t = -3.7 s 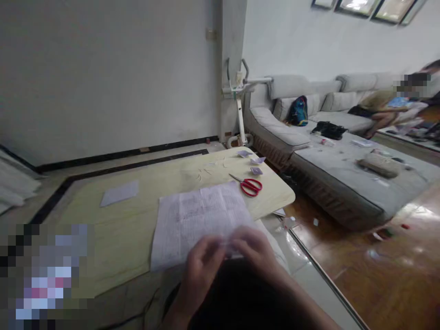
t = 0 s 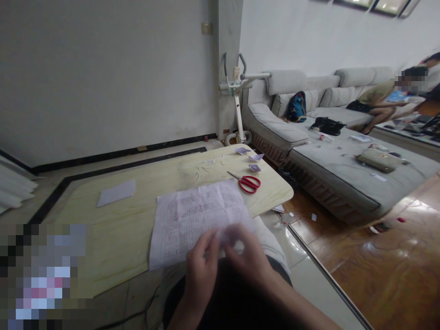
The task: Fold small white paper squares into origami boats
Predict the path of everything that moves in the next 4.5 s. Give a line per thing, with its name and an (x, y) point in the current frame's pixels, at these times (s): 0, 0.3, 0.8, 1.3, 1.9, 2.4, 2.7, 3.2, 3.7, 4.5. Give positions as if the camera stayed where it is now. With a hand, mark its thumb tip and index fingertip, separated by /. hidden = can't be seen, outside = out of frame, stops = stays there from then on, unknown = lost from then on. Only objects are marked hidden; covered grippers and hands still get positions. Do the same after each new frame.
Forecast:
small white folded paper: (223, 238) (224, 237) (224, 238) (225, 246) (225, 240) (226, 244) (225, 246) (229, 251) (226, 246) (228, 238)
left hand: (216, 237)/(219, 231) (218, 239)/(220, 231) (219, 239)/(222, 232) (224, 246)/(227, 226) (222, 249)/(221, 224) (219, 246)/(222, 243) (218, 247)/(221, 242) (221, 250)/(224, 252) (216, 246)/(216, 244) (214, 240)/(212, 242)
right hand: (227, 245)/(226, 240) (230, 240)/(228, 237) (228, 237)/(228, 242) (229, 235)/(231, 244) (233, 243)/(227, 235) (230, 243)/(233, 244) (233, 245)/(233, 245) (234, 246)/(235, 248) (234, 243)/(237, 246) (237, 242)/(238, 244)

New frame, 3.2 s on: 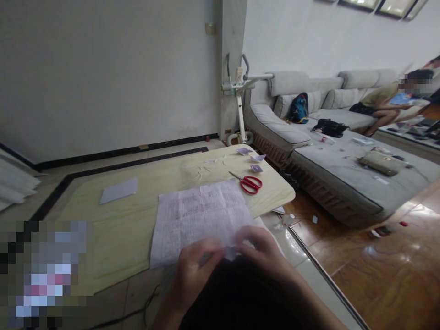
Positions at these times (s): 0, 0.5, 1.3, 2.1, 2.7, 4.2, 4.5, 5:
small white folded paper: (230, 251) (227, 246) (228, 238) (221, 248) (218, 249) (227, 242) (226, 242) (229, 248)
left hand: (221, 250)/(224, 252) (217, 245)/(217, 244) (214, 240)/(213, 241) (206, 241)/(208, 260) (208, 240)/(207, 260) (220, 240)/(224, 250) (226, 245)/(226, 243) (225, 245)/(227, 254)
right hand: (234, 246)/(236, 248) (235, 243)/(237, 246) (238, 242)/(239, 244) (236, 253)/(226, 256) (232, 257)/(222, 260) (230, 242)/(228, 237) (229, 241)/(231, 247) (230, 246)/(233, 252)

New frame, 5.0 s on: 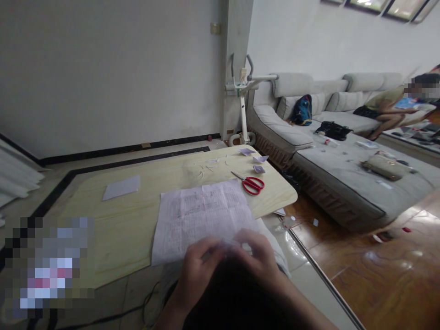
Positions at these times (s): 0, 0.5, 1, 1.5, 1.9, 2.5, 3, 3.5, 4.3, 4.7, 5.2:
left hand: (226, 245)/(228, 254) (226, 243)/(230, 249) (226, 245)/(228, 259) (226, 243)/(226, 258) (222, 240)/(223, 258) (222, 244)/(222, 266) (225, 245)/(223, 267) (225, 242)/(225, 255) (224, 247)/(227, 230) (228, 251)/(230, 233) (230, 249)/(232, 235)
right hand: (232, 246)/(234, 252) (231, 241)/(234, 252) (230, 238)/(236, 250) (233, 234)/(239, 252) (229, 238)/(236, 253) (232, 241)/(240, 257) (231, 244)/(241, 262) (234, 242)/(243, 259) (235, 239)/(239, 251) (233, 244)/(239, 254) (233, 248)/(235, 261)

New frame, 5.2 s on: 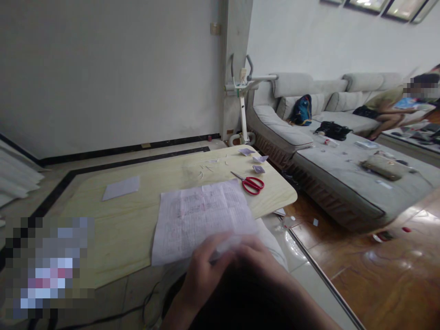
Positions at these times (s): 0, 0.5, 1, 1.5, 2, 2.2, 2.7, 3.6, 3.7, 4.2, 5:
left hand: (230, 249)/(232, 235) (223, 244)/(227, 236) (228, 244)/(228, 234) (229, 250)/(230, 249) (225, 246)/(227, 246) (224, 248)/(228, 247) (223, 247)/(228, 246) (222, 241)/(229, 242) (221, 242)/(229, 241) (222, 245)/(231, 244) (222, 250)/(229, 239)
right hand: (233, 248)/(235, 260) (230, 246)/(235, 264) (229, 240)/(233, 254) (228, 251)/(220, 246) (231, 241)/(228, 241) (231, 242)/(231, 246) (234, 244)/(234, 247) (231, 243)/(232, 247) (231, 243)/(232, 246) (232, 242)/(234, 249) (235, 239)/(234, 243)

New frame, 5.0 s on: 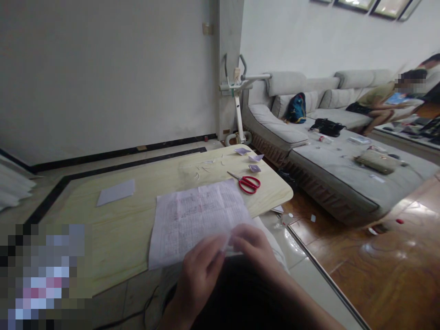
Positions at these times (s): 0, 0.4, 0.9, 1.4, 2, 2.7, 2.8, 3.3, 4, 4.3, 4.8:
small white folded paper: (228, 244) (230, 244) (233, 245) (234, 245) (226, 241) (226, 242) (226, 243) (227, 243) (225, 249) (225, 254) (225, 249)
left hand: (220, 251)/(227, 239) (220, 252)/(228, 240) (223, 255)/(233, 245) (225, 256)/(234, 245) (218, 247)/(225, 237) (227, 244)/(228, 241) (225, 244)/(226, 240) (217, 246)/(220, 264) (213, 248)/(216, 270) (214, 249)/(218, 268) (217, 244)/(221, 262)
right hand: (232, 239)/(232, 243) (233, 240)/(234, 245) (237, 243)/(240, 249) (238, 243)/(240, 247) (228, 239)/(230, 245) (229, 240)/(231, 243) (229, 238)/(233, 247) (234, 238)/(234, 245) (230, 253)/(226, 246) (222, 268)/(213, 249) (229, 242)/(225, 242)

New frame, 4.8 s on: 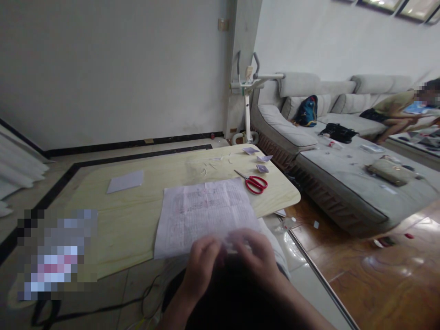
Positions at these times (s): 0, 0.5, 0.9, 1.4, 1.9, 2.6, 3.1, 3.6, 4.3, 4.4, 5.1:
left hand: (221, 240)/(224, 259) (230, 243)/(230, 259) (226, 242)/(227, 263) (231, 244)/(224, 263) (226, 241)/(223, 265) (229, 242)/(225, 260) (227, 239)/(226, 262) (229, 247)/(221, 270) (228, 248)/(218, 263) (228, 249)/(223, 260) (222, 245)/(222, 264)
right hand: (234, 239)/(229, 239) (234, 235)/(232, 247) (233, 237)/(234, 250) (232, 237)/(236, 253) (231, 237)/(234, 251) (233, 238)/(237, 253) (233, 235)/(237, 254) (232, 239)/(237, 250) (232, 241)/(241, 254) (233, 239)/(241, 253) (225, 254)/(232, 268)

